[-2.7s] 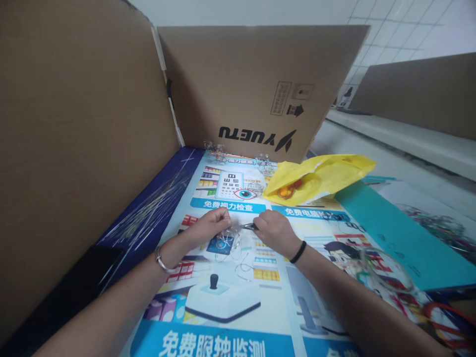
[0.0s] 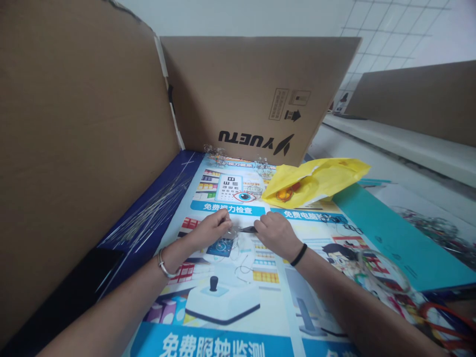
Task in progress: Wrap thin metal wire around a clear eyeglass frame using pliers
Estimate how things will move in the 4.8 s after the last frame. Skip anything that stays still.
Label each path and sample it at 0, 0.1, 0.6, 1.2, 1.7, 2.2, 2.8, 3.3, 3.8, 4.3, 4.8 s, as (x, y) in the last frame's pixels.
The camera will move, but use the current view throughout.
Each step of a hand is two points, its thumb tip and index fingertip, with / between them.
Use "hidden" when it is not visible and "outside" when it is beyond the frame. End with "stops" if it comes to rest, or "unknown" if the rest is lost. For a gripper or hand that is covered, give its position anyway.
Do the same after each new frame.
small dark needle-nose pliers: (251, 230) (251, 230) (250, 230) (249, 230) (252, 228) (252, 227) (252, 227) (254, 227) (249, 230) (258, 223) (250, 231)
bent thin silver wire frame: (233, 237) (233, 237) (232, 237) (232, 237) (231, 236) (239, 239) (239, 245) (238, 240) (239, 245) (239, 245) (239, 250)
left hand: (232, 223)/(227, 227) (232, 222)/(227, 227) (231, 223)/(227, 227) (230, 222)/(225, 227) (231, 223)/(227, 227) (232, 232)/(236, 228) (237, 232)/(240, 233) (232, 224)/(233, 227) (234, 226)/(234, 229) (235, 228)/(238, 231) (236, 228)/(238, 234)

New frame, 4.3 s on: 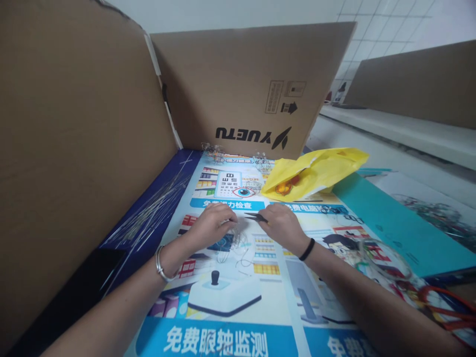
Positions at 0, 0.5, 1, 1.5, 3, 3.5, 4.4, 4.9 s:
small dark needle-nose pliers: (257, 217) (249, 226) (246, 228) (243, 232) (248, 231) (247, 231) (247, 232) (244, 234)
bent thin silver wire frame: (239, 239) (239, 244) (237, 246) (237, 250) stops
right hand: (261, 219)/(262, 219) (255, 225)/(257, 226) (253, 227)/(255, 228) (251, 225)/(254, 228) (254, 230)/(257, 231) (255, 231)/(258, 232) (254, 234)/(256, 233) (253, 235)/(254, 236)

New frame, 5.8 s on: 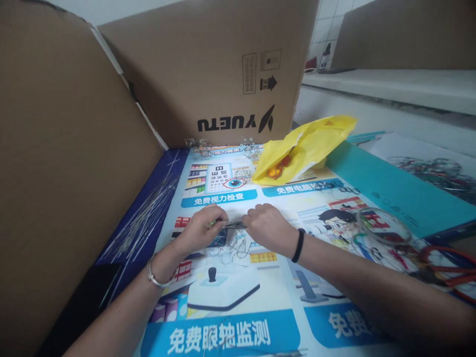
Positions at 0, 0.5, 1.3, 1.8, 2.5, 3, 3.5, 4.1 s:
small dark needle-nose pliers: (239, 225) (238, 225) (235, 226) (235, 226) (244, 215) (239, 227) stops
left hand: (224, 220)/(226, 225) (222, 220)/(225, 225) (221, 220)/(222, 223) (219, 219)/(221, 223) (217, 216)/(218, 217) (222, 219)/(223, 221) (224, 219)/(224, 222) (225, 220)/(227, 225)

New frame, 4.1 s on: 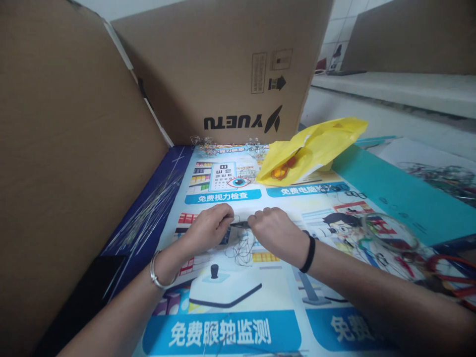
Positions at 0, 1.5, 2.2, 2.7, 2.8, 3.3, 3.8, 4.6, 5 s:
small dark needle-nose pliers: (243, 224) (243, 224) (246, 225) (248, 214) (248, 213) (244, 222) stops
right hand: (259, 225)/(258, 229) (259, 227)/(258, 229) (257, 224)/(259, 226) (250, 220)/(257, 212) (250, 220)/(257, 211) (251, 225)/(256, 221) (253, 224)/(255, 225) (256, 221)/(256, 225) (256, 222)/(256, 225)

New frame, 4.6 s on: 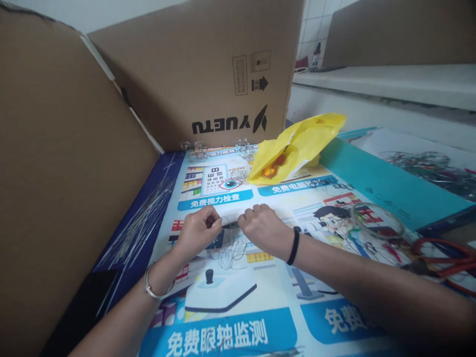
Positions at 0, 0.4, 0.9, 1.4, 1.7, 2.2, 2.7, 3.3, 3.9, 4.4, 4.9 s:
small dark needle-nose pliers: (234, 225) (235, 225) (243, 219) (244, 225) (242, 225) (241, 222) (240, 223) (237, 225) (237, 225) (238, 224) (241, 221)
left hand: (217, 221)/(217, 225) (217, 220)/(218, 224) (212, 217)/(214, 220) (215, 218)/(216, 221) (217, 221)/(218, 221) (217, 223)/(218, 220) (219, 219)/(216, 229) (213, 224)/(212, 231) (223, 221)/(221, 228) (226, 224)/(223, 232) (222, 219)/(224, 224)

